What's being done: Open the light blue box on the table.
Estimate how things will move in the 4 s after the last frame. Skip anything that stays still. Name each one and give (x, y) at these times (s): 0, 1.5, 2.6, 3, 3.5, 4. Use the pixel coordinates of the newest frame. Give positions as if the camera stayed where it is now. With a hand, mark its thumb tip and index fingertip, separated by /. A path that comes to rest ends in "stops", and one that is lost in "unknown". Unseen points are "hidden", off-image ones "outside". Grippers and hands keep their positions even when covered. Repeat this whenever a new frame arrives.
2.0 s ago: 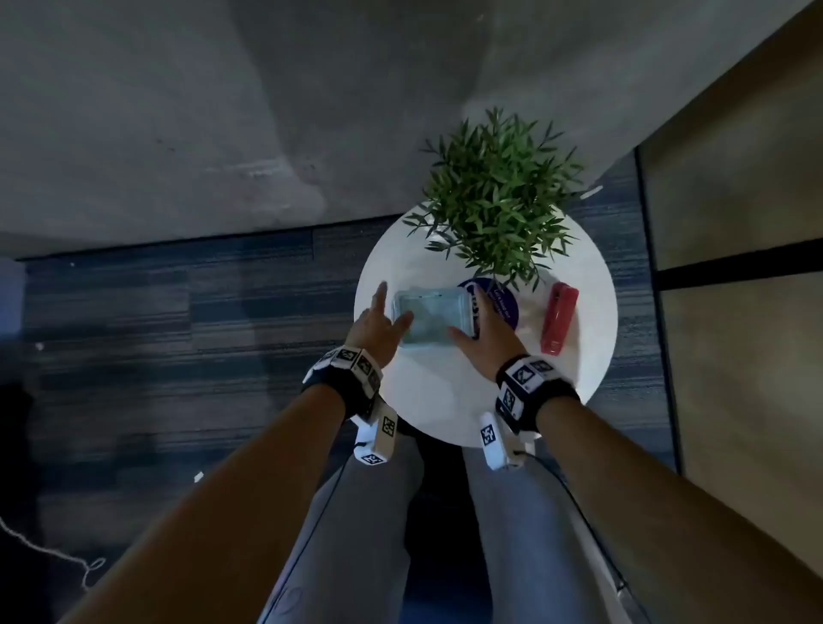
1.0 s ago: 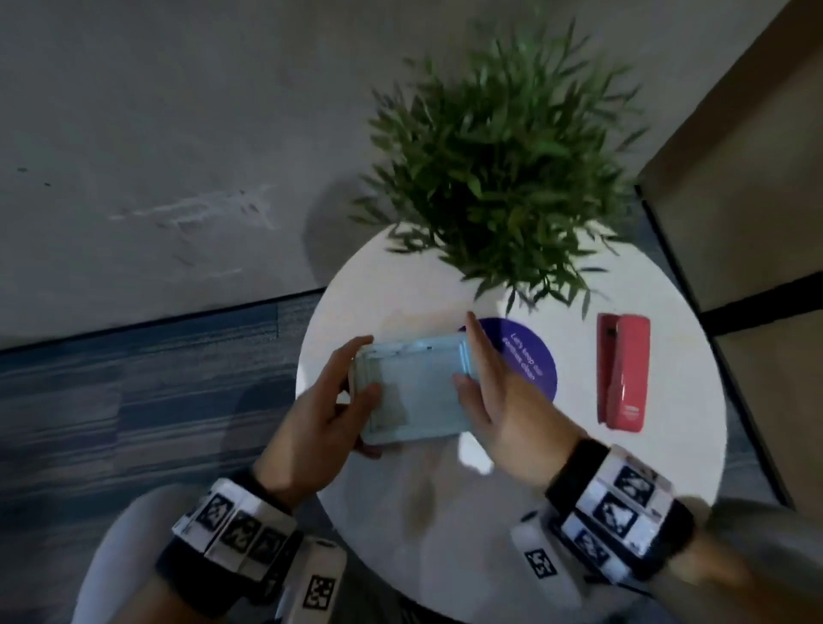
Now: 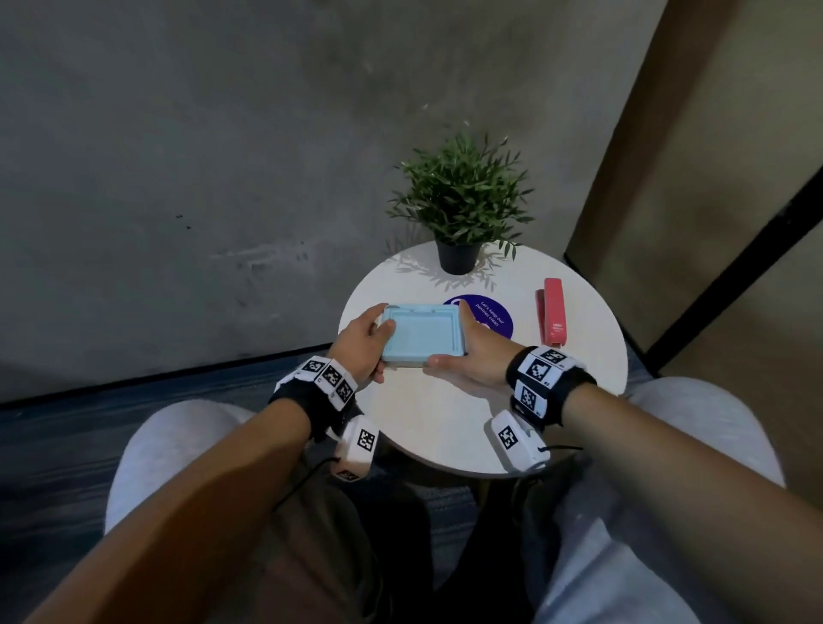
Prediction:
light blue box lid: (423, 332) (429, 327) (425, 330) (426, 327) (426, 331) (420, 312)
left hand: (391, 320)/(391, 307) (366, 321)/(372, 297) (399, 324)/(388, 321) (424, 347)/(402, 293) (420, 367)/(407, 306) (416, 343)/(401, 301)
right hand: (427, 364)/(450, 307) (439, 355)/(450, 303) (478, 346)/(459, 305) (449, 368)/(456, 325) stops

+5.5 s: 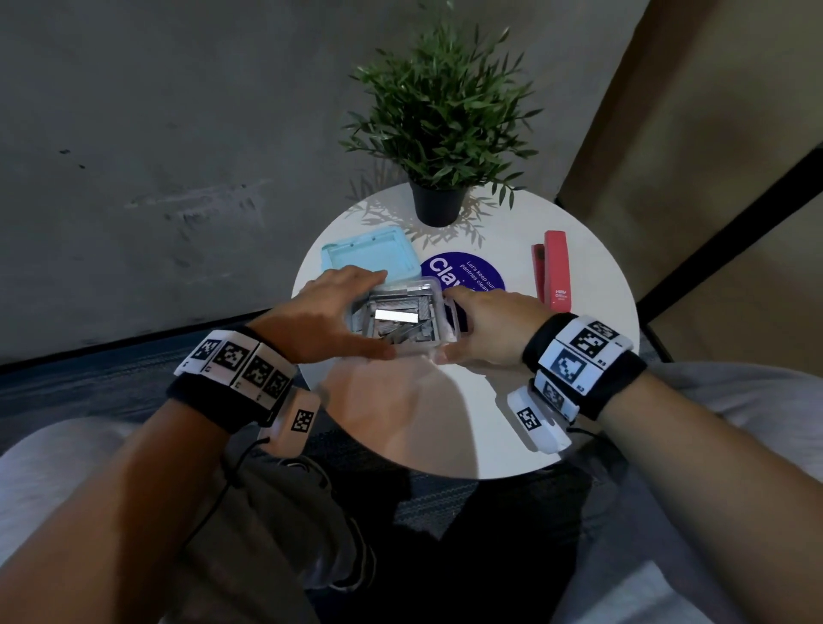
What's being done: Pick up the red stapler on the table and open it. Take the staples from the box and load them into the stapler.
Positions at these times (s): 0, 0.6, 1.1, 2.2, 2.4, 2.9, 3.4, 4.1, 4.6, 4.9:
red stapler: (553, 270) (549, 271) (515, 282) (469, 272) (471, 271) (531, 265) (478, 219) (473, 303) (505, 271) (496, 284)
silver strip of staples: (396, 315) (396, 315) (396, 315) (396, 315) (396, 315) (396, 315) (396, 315) (396, 315) (403, 316) (399, 293)
left hand: (397, 351)/(384, 271) (420, 320)/(408, 270) (457, 276)/(464, 269) (452, 250)/(467, 285) (451, 249)/(469, 286) (453, 251)/(469, 278) (354, 196)/(392, 212) (385, 207)/(418, 198) (410, 319)/(411, 312) (407, 313)/(402, 314)
right hand: (432, 353)/(446, 302) (533, 270)/(563, 253) (511, 280)/(513, 266) (463, 238)/(472, 266) (465, 236)/(475, 262) (573, 155)/(560, 183) (583, 206)/(554, 209) (458, 310)/(464, 317) (485, 268)/(495, 282) (475, 282)/(486, 294)

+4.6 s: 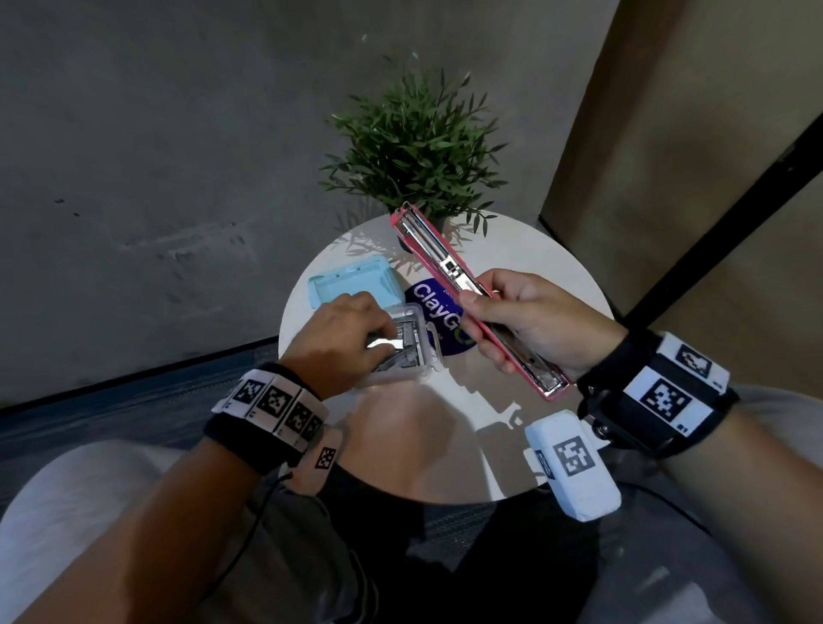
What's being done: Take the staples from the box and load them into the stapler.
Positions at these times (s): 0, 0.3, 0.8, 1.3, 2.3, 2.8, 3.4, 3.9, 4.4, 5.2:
red stapler: (476, 299) (469, 311) (464, 320) (463, 323) (454, 338) (450, 344) (447, 349) stops
silver strip of staples: (386, 344) (380, 322) (369, 282) (368, 292) (359, 269) (359, 279) (364, 293) (362, 293) (362, 299) (376, 313)
left hand: (393, 346)/(395, 339) (390, 340)/(386, 341) (362, 285)/(380, 274) (356, 282)/(372, 269) (344, 273)/(353, 260) (345, 272)/(350, 260) (353, 281)/(360, 276) (349, 280)/(358, 280) (351, 285)/(357, 286) (372, 302)/(386, 284)
right hand: (458, 295)/(469, 308) (450, 310)/(462, 320) (446, 317)/(456, 328) (444, 320)/(453, 330) (433, 337)/(443, 347) (428, 346)/(440, 352) (425, 350)/(441, 357) stops

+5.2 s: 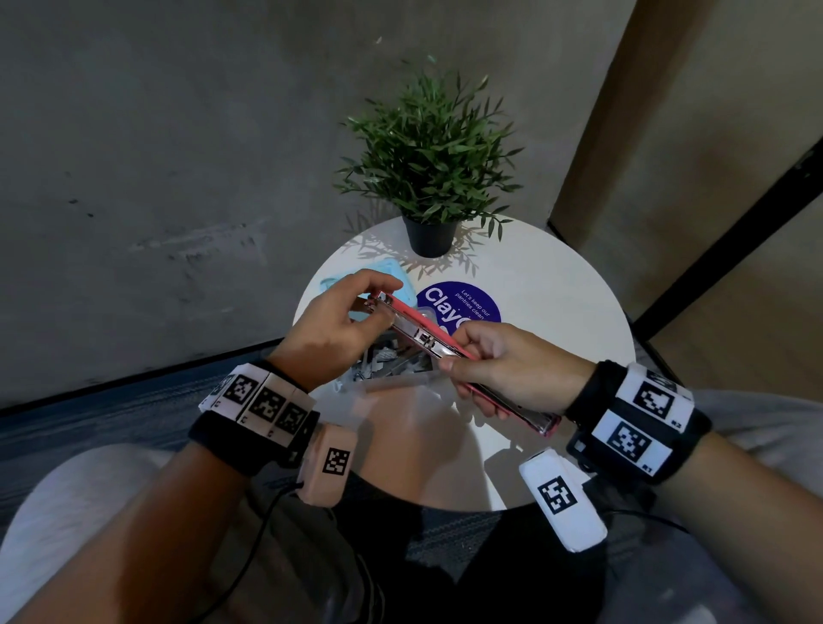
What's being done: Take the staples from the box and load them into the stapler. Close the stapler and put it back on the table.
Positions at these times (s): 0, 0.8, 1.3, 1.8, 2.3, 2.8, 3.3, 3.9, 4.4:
red stapler: (460, 358) (451, 325) (457, 321) (459, 313) (454, 317) (455, 334) (508, 301) (536, 287) (536, 284)
left hand: (387, 306)/(401, 288) (386, 320)/(390, 306) (428, 332)/(426, 326) (450, 348)/(446, 294) (438, 340)/(429, 293) (436, 356)/(435, 295) (423, 382)/(398, 304) (417, 382)/(400, 301) (417, 383)/(399, 311)
right hand: (439, 360)/(452, 365) (485, 327)/(456, 308) (467, 308)/(467, 278) (445, 356)/(455, 284) (451, 342)/(447, 296) (455, 351)/(450, 327) (500, 302)/(517, 292) (536, 306)/(546, 284) (519, 299)/(551, 259)

